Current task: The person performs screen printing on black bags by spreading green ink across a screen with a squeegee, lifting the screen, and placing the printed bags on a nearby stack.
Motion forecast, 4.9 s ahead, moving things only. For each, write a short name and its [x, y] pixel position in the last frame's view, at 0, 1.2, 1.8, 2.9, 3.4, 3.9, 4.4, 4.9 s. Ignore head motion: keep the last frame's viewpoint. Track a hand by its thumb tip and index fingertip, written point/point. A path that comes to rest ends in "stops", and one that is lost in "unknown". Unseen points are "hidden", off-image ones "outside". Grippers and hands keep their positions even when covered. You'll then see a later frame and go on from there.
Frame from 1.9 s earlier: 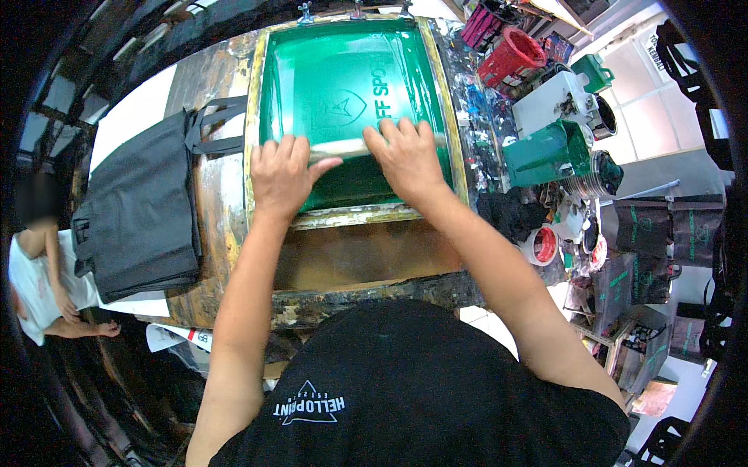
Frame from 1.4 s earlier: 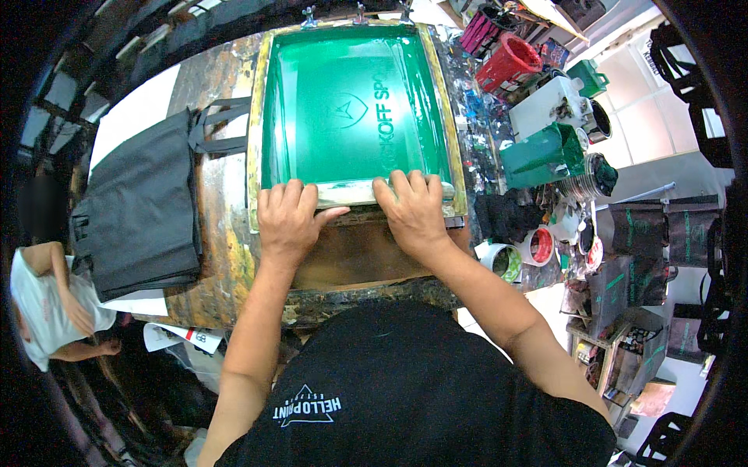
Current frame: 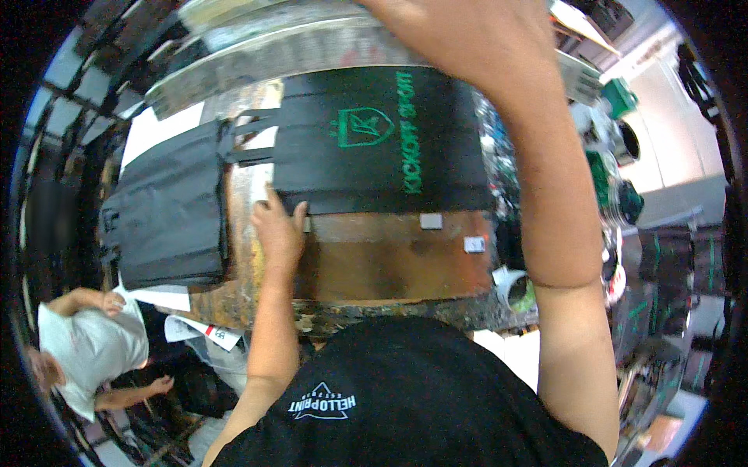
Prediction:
wooden squeegee: [275, 16] outside outside outside [314, 2] [333, 33] [351, 65] [380, 162]
screen printing frame with green ink: [362, 41] [325, 17] [318, 12] [348, 20] [366, 25] [379, 35] [369, 109] [375, 125]
black tote bag: [380, 140] [190, 258] [161, 386] [161, 386] hidden hidden hidden hidden
black tote bag: [169, 208] [169, 208] [168, 206] [324, 139] [364, 133] [379, 145] [252, 139] [252, 139]
left hand: [298, 204]/[263, 180] [138, 263]/[133, 263] [214, 195]/[212, 197] [412, 124]/[404, 118] [405, 198]/[409, 174] [427, 209]/[430, 184] [248, 156]/[215, 126] [316, 240]/[270, 208]
right hand: outside outside outside outside outside outside [375, 73]/[407, 30] [423, 184]/[413, 146]

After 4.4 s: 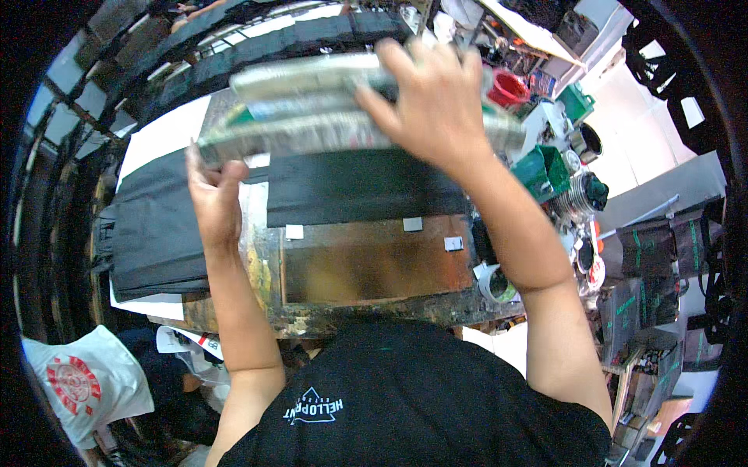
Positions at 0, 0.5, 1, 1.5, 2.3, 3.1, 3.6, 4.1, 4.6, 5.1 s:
wooden squeegee: [345, 84] [365, 173] [357, 176] [355, 79] [345, 74] [355, 158] [356, 205] [362, 219] [344, 95] [337, 12]
screen printing frame with green ink: [356, 123] [360, 145] [360, 151] [363, 160] [363, 150] [363, 150] [363, 150] [362, 148] [354, 107] [351, 59]
black tote bag: [362, 187] [362, 187] [362, 187] [362, 187] [362, 187] [362, 187] [362, 187] [362, 187] [362, 187] [359, 156]
left hand: [254, 160]/[224, 136] [307, 250]/[264, 220] [308, 259]/[264, 227] [310, 265]/[267, 234] [344, 82]/[320, 70] [351, 167]/[321, 159] [353, 218]/[322, 205] [297, 259]/[269, 234] [253, 158]/[205, 139] [293, 202]/[272, 199]
right hand: [363, 90]/[387, 57] [403, 191]/[393, 156] [393, 186]/[378, 157] [375, 88]/[368, 63] [369, 76]/[361, 66] [383, 159]/[377, 150] [389, 209]/[379, 195] [377, 242]/[378, 211] [359, 105]/[389, 77] [344, 10]/outside

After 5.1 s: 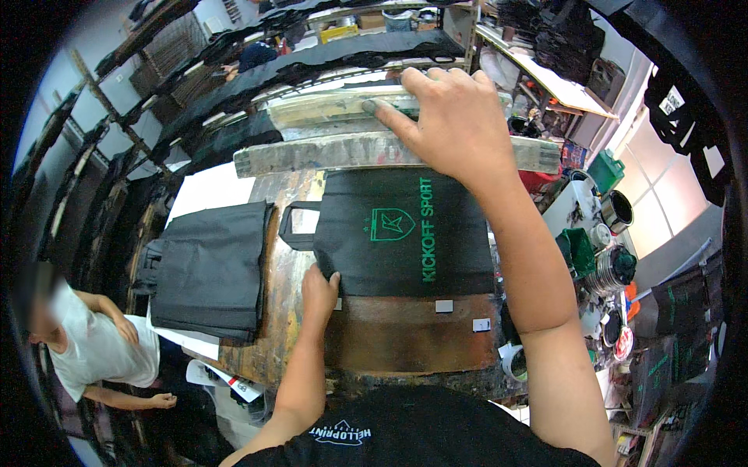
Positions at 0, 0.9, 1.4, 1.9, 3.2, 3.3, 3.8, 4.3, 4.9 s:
wooden squeegee: [374, 111] [358, 88] [360, 84] [365, 89] [352, 94] [349, 99] [317, 105] [355, 187] [384, 250]
screen printing frame with green ink: [392, 146] [384, 127] [391, 121] [388, 128] [383, 127] [384, 129] [391, 136] [391, 133] [395, 217]
black tote bag: [400, 233] [214, 298] [154, 337] [154, 337] hidden hidden hidden hidden hidden
black tote bag: [210, 271] [210, 271] [210, 271] [211, 266] [377, 236] [378, 236] [398, 234] [400, 236] [296, 224]
left hand: [335, 272]/[316, 266] [140, 330]/[142, 331] [225, 268]/[214, 263] [267, 260]/[247, 265] [449, 239]/[438, 230] [446, 259]/[440, 238] [427, 276]/[421, 249] [434, 282]/[422, 254] [338, 301]/[312, 273]
right hand: [380, 112]/[416, 92] [380, 86]/[416, 69] [392, 84]/[425, 66] [385, 89]/[421, 75] [359, 83]/[405, 84] [364, 84]/[409, 89] [359, 71]/[414, 85] [363, 81]/[415, 84] [429, 262]/[424, 230]

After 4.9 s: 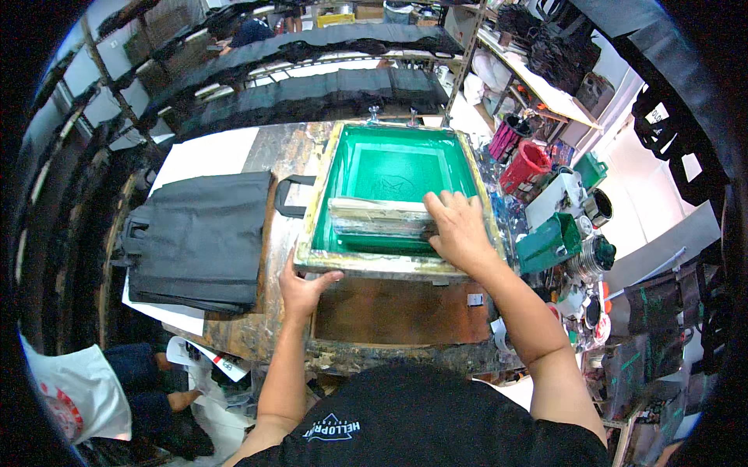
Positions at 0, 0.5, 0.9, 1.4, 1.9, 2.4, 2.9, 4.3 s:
wooden squeegee: [392, 219] [394, 254] [395, 198] [391, 134] [395, 133] [392, 136] [394, 165] [399, 273]
screen printing frame with green ink: [397, 193] [400, 204] [398, 208] [400, 213] [402, 208] stops
left hand: [341, 269]/[315, 241] [342, 295]/[306, 259] [341, 299]/[304, 264] [334, 309]/[301, 278] [337, 279]/[306, 240] [389, 143]/[367, 129] [388, 170]/[363, 161] [327, 299]/[302, 273]
right hand: [433, 234]/[432, 202] [427, 271]/[423, 239] [423, 214]/[418, 182] [411, 145]/[407, 120] [419, 138]/[412, 118] [413, 138]/[408, 129] [417, 169]/[412, 159] [420, 286]/[410, 265]

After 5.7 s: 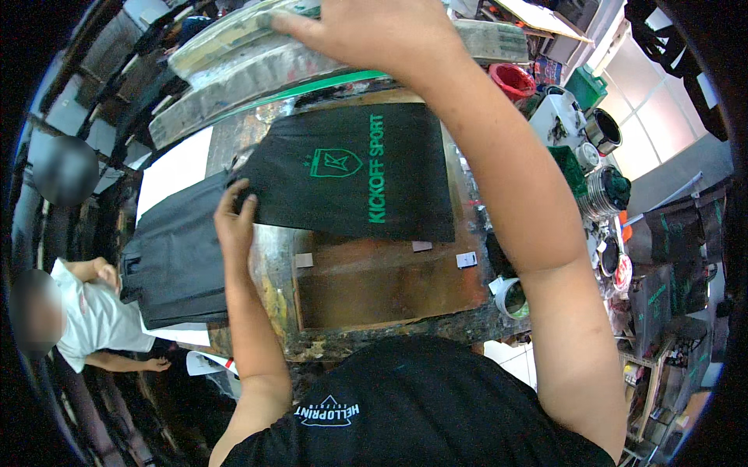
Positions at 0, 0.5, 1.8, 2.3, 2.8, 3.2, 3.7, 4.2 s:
wooden squeegee: [269, 35] [277, 31] [289, 27] [293, 18] [280, 21] [279, 17] [271, 30] [285, 18]
screen printing frame with green ink: [333, 64] [307, 71] [328, 68] [326, 59] [322, 59] [326, 61] [333, 65] [333, 61]
black tote bag: [351, 173] [217, 263] [129, 462] [129, 462] hidden hidden hidden hidden
black tote bag: [178, 257] [178, 257] [181, 251] [204, 227] [327, 180] [327, 180] [362, 175] [371, 178]
left hand: [251, 200]/[244, 184] [145, 301]/[137, 289] [232, 231]/[216, 241] [273, 192]/[270, 204] [416, 190]/[401, 165] [378, 223]/[368, 196] [407, 218]/[402, 191] [424, 223]/[414, 195]
right hand: [273, 13]/outside [266, 16]/[337, 6] [293, 27]/outside [295, 12]/outside [285, 13]/outside [287, 6]/outside outside [280, 7]/outside

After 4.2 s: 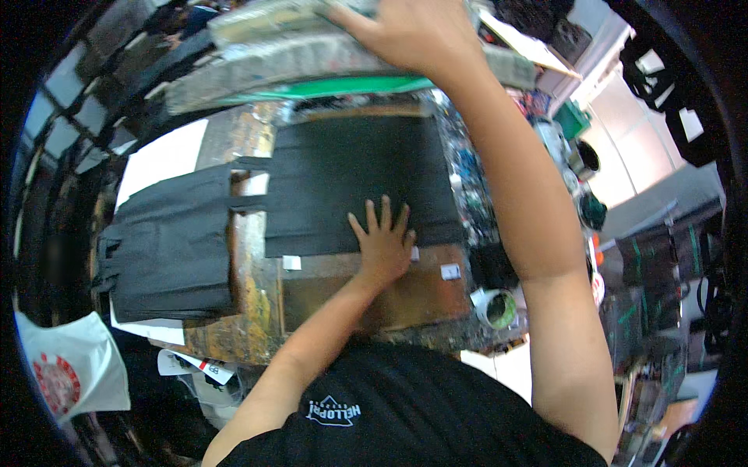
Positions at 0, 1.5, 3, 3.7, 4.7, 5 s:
wooden squeegee: [321, 18] [351, 211] [340, 97] [341, 135] [354, 244] [359, 248]
screen printing frame with green ink: [351, 68] [353, 171] [353, 177] stops
black tote bag: [360, 187] [247, 181] stops
left hand: [408, 234]/[401, 207] [310, 279]/[264, 254] [321, 121]/[297, 94] [341, 141]/[314, 137] [354, 250]/[323, 244] [327, 278]/[292, 240]
right hand: [324, 6]/outside [384, 224]/[374, 198] [365, 100]/[356, 79] [369, 137]/[361, 125] [389, 244]/[382, 233] [386, 259]/[380, 241]

